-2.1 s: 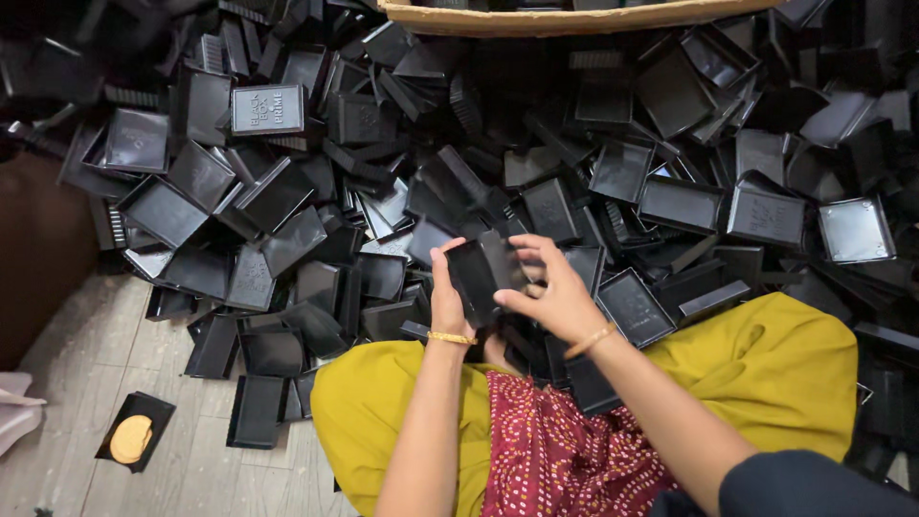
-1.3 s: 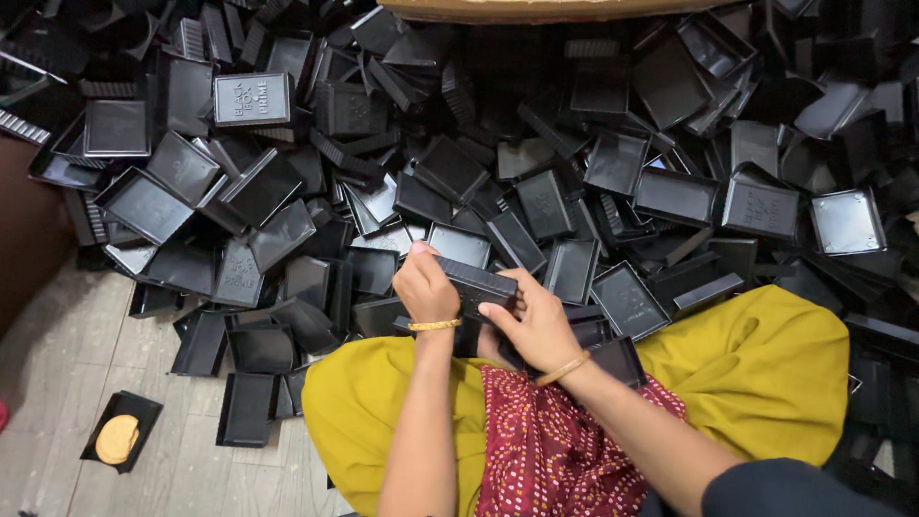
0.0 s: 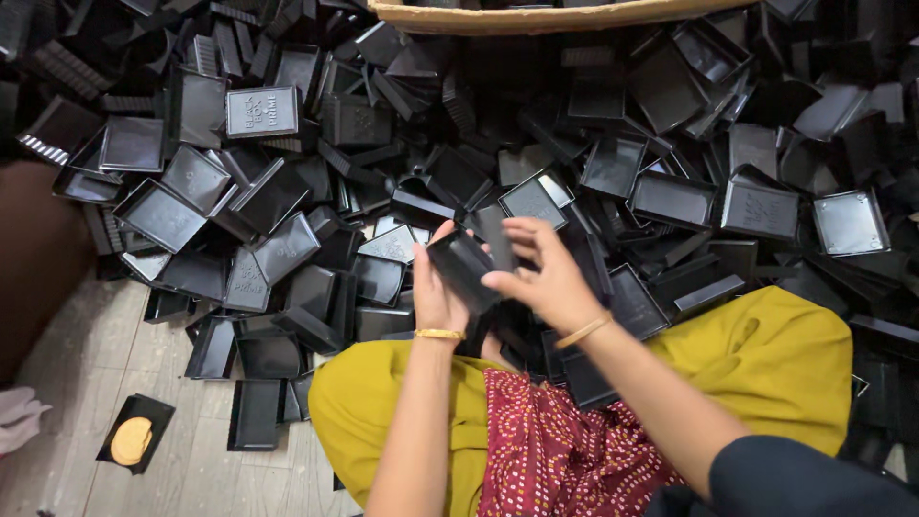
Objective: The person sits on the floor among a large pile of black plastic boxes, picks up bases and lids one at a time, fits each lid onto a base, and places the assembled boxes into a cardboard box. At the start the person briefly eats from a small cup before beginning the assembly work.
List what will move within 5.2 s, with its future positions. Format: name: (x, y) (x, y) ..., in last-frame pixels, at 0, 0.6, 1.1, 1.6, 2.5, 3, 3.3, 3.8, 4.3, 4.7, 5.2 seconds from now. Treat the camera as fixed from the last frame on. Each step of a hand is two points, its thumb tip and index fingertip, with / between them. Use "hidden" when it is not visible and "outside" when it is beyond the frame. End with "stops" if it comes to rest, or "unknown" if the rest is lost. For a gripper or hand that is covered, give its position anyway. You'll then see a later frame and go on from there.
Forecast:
black plastic box base: (462, 270) (462, 297) (487, 28) hidden hidden hidden hidden hidden hidden hidden hidden
black plastic box lid: (495, 240) (468, 282) (487, 28) hidden hidden hidden hidden hidden hidden hidden hidden
black plastic box base: (379, 279) (379, 279) (396, 254) (412, 229) (445, 283) (486, 58) hidden hidden hidden hidden hidden
black plastic box lid: hidden (467, 250) (467, 250) (465, 253) (450, 283) (486, 58) hidden hidden hidden hidden hidden
black plastic box base: hidden hidden hidden hidden hidden hidden hidden (451, 266) (463, 295) (463, 248) hidden
black plastic box lid: hidden hidden hidden hidden hidden (466, 256) (452, 254) (473, 229) (468, 295) (466, 248) hidden
left hand: (416, 246)/(450, 223) (418, 240)/(445, 256) (395, 232)/(401, 233) (400, 230)/(385, 210) (395, 230)/(431, 241) (435, 257)/(446, 268) (505, 318)/(484, 289) (419, 241)/(447, 227) (412, 240)/(442, 254) (415, 232)/(439, 235) (533, 239)/(563, 200)
right hand: (493, 280)/(510, 224) (482, 300)/(472, 286) (520, 99)/(531, 79) (473, 234)/(476, 184) (467, 302)/(465, 281) (513, 128)/(522, 113) (453, 262)/(464, 222) (481, 251)/(483, 216) (480, 298)/(476, 292) (499, 246)/(515, 234) (581, 269)/(596, 268)

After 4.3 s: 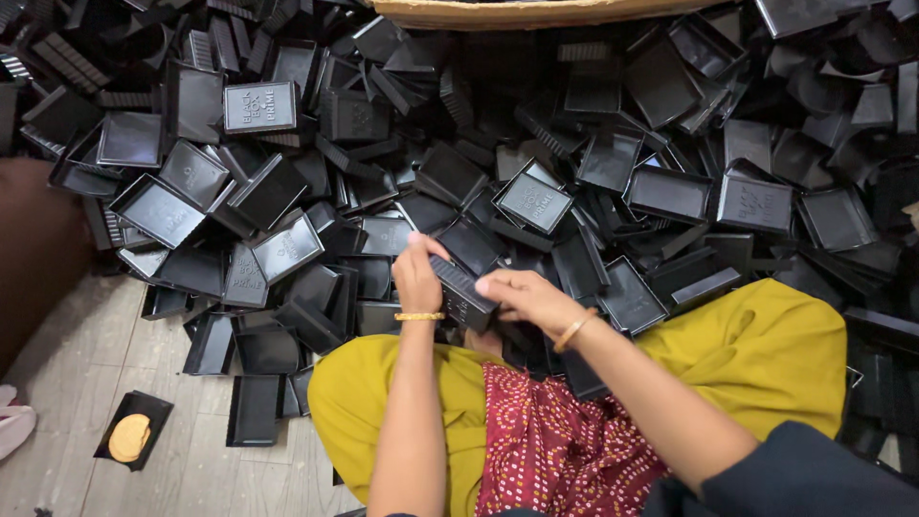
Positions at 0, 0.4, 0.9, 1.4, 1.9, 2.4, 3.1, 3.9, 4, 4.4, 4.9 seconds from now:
black plastic box base: (461, 292) (461, 245) hidden hidden hidden hidden hidden hidden hidden hidden hidden
black plastic box lid: (465, 292) (463, 245) hidden hidden hidden hidden hidden hidden hidden hidden hidden
black plastic box base: (533, 201) (533, 201) (531, 210) (523, 266) (519, 280) (543, 138) hidden hidden hidden hidden hidden
black plastic box lid: hidden hidden (573, 275) (535, 260) (516, 282) (522, 146) hidden hidden hidden hidden hidden
black plastic box base: hidden hidden hidden (449, 235) (449, 235) (449, 235) (454, 270) (481, 281) (478, 275) (516, 4) hidden
black plastic box lid: hidden hidden hidden hidden hidden hidden (545, 213) (483, 284) (480, 281) (514, 7) hidden
left hand: (409, 237)/(439, 251) (413, 229)/(437, 233) (530, 237)/(560, 198) (478, 238)/(503, 215) (479, 238)/(503, 238) (480, 233)/(493, 237) (417, 241)/(445, 213) (429, 233)/(462, 250) (418, 237)/(449, 256) (406, 180)/(423, 172) (480, 110)/(459, 54)
right hand: (477, 294)/(474, 288) (496, 242)/(513, 230) (578, 266)/(592, 265) (540, 276)/(553, 243) (509, 292)/(510, 275) (551, 183)/(562, 177) (543, 254)/(553, 214) (508, 308)/(504, 284) (506, 310)/(515, 284) (578, 62)/(566, 51) (566, 79)/(589, 40)

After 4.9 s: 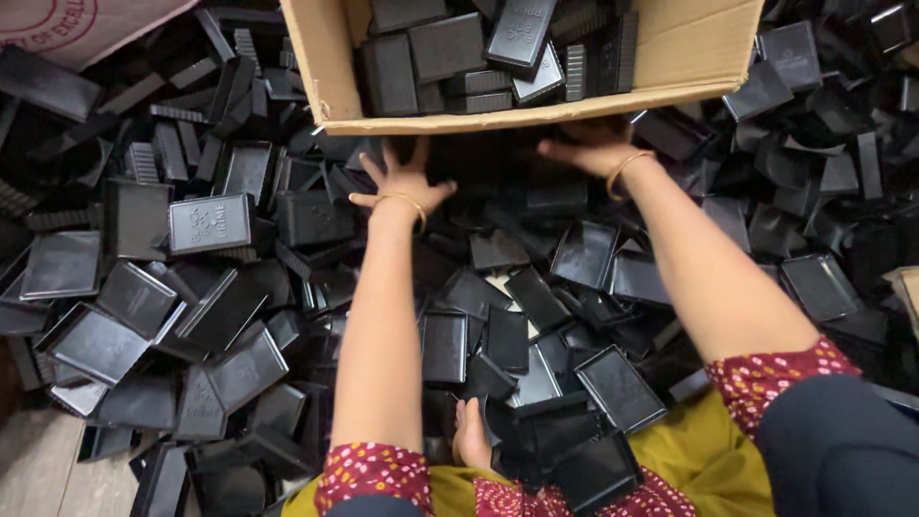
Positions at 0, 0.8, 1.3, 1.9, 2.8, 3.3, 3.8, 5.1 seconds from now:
black plastic box base: hidden (406, 354) (452, 356) (490, 388) (477, 398) hidden hidden hidden
black plastic box lid: hidden hidden (574, 315) (528, 342) (480, 406) hidden hidden hidden
black plastic box base: hidden hidden hidden hidden hidden hidden (462, 351) (481, 371)
black plastic box lid: hidden hidden hidden hidden (537, 344) (515, 335) (540, 293) (483, 378)
left hand: (450, 184)/(424, 131) (410, 389)/(433, 352) (439, 392)/(411, 324) (448, 375)/(473, 334) (409, 360)/(439, 365) (472, 271)/(426, 248) (448, 336)/(428, 293) (416, 337)/(430, 345)
right hand: (533, 154)/(552, 112) (525, 339)/(501, 305) (584, 331)/(571, 274) (538, 390)/(564, 367) (505, 435)/(517, 403) (508, 327)/(497, 279) (550, 297)/(559, 264) (512, 382)/(514, 353)

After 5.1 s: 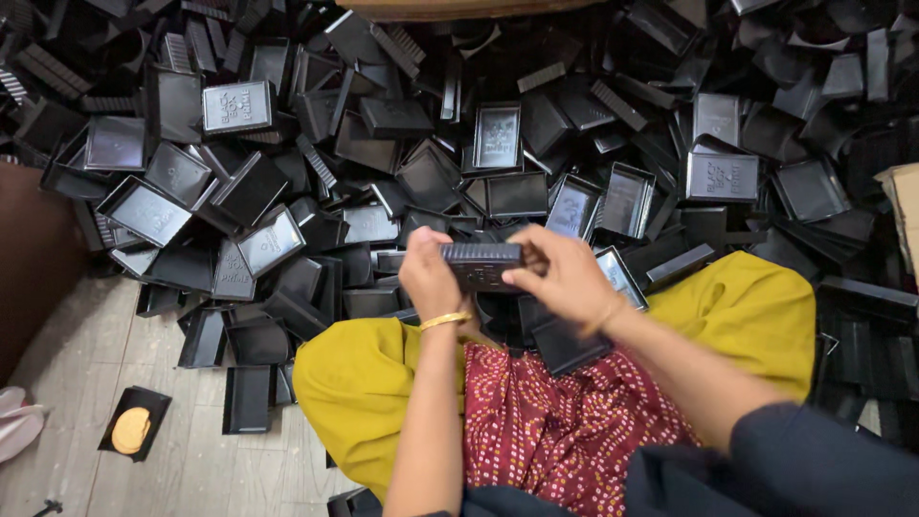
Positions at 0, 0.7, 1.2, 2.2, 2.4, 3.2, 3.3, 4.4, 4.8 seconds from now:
black plastic box base: hidden (448, 245) (473, 278) (464, 233) (451, 46) hidden hidden hidden hidden
black plastic box lid: hidden (532, 229) (511, 263) (467, 241) (451, 46) hidden hidden hidden hidden
black plastic box base: hidden hidden hidden hidden hidden (460, 269) (456, 271) (473, 283) (475, 130)
black plastic box lid: hidden hidden hidden hidden hidden (490, 226) (484, 253) (476, 283) (475, 130)
left hand: (422, 230)/(436, 242) (418, 249)/(406, 220) (431, 247)/(470, 229) (412, 239)/(430, 241) (471, 262)/(466, 263) (426, 253)/(449, 229) (420, 253)/(451, 229) (420, 244)/(446, 254) (437, 225)/(438, 222)
right hand: (509, 274)/(512, 249) (534, 251)/(534, 215) (507, 291)/(523, 246) (490, 255)/(496, 228) (498, 62)/(495, 61) (506, 233)/(502, 213) (489, 269)/(490, 242) (485, 296)/(481, 280) (524, 145)/(530, 129)

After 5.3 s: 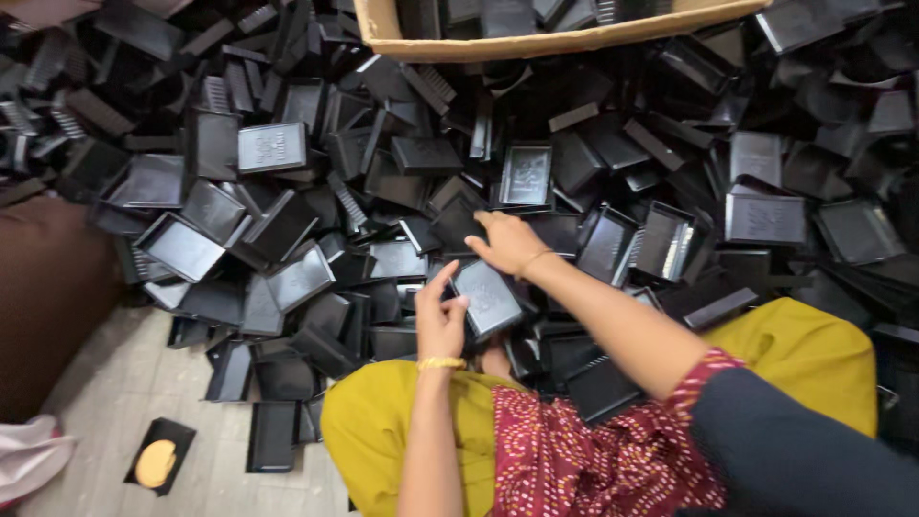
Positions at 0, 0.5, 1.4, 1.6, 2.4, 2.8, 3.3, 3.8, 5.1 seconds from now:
black plastic box base: (485, 297) (498, 302) (487, 306) (506, 330) hidden hidden hidden hidden hidden
black plastic box lid: hidden (548, 242) (494, 299) (509, 332) hidden hidden hidden hidden hidden
black plastic box base: hidden hidden hidden hidden hidden (467, 264) (468, 290) (478, 307) (485, 312)
black plastic box lid: hidden hidden (549, 233) (549, 233) (549, 233) (568, 270) (526, 273) (508, 291) (488, 312)
left hand: (465, 302)/(453, 266) (493, 295)/(477, 263) (457, 277)/(476, 261) (458, 272)/(477, 284) (489, 239)/(491, 223) (452, 259)/(442, 238) (465, 302)/(447, 255) (441, 277)/(467, 262) (433, 282)/(454, 286)
right hand: (470, 234)/(475, 209) (551, 253)/(564, 241) (488, 319)/(494, 283) (515, 309)/(500, 315) (552, 199)/(551, 175) (573, 285)/(564, 250) (550, 302)/(553, 288) (508, 324)/(524, 292) (514, 338)/(510, 307)

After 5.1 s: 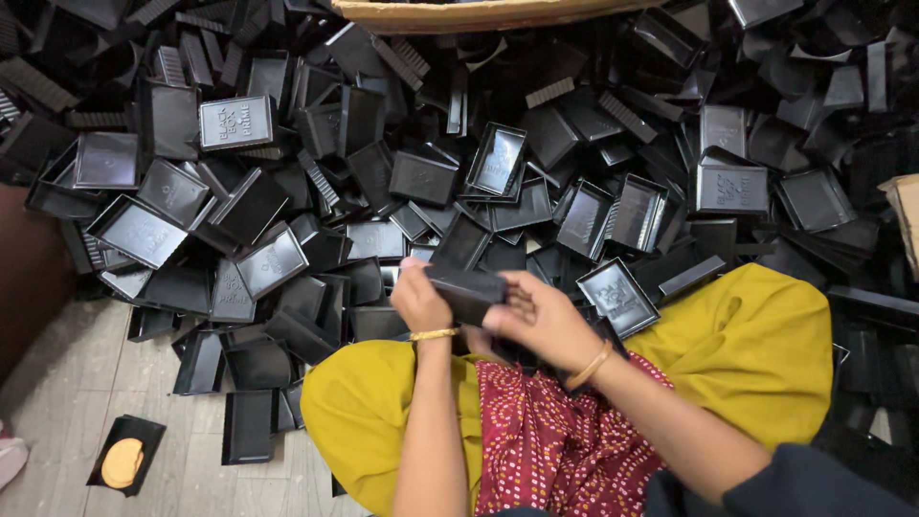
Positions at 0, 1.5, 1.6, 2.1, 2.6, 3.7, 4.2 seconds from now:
black plastic box base: (464, 293) (475, 286) (481, 311) (473, 69) hidden hidden hidden
black plastic box lid: (467, 293) (478, 286) (484, 311) (473, 69) hidden hidden hidden
black plastic box base: hidden hidden hidden (422, 281) (456, 270) (489, 310) (513, 93)
black plastic box lid: hidden hidden hidden hidden (506, 267) (494, 310) (513, 93)
left hand: (410, 264)/(432, 268) (441, 261)/(460, 251) (446, 256)/(448, 269) (445, 274)/(422, 269) (429, 270)/(419, 239) (444, 255)/(472, 268) (486, 283)/(470, 281)
right hand: (494, 316)/(489, 286) (492, 321)/(479, 289) (500, 315)/(483, 300) (529, 134)/(531, 131) (520, 263)/(522, 239) (496, 311)/(487, 308) (561, 145)/(561, 138)

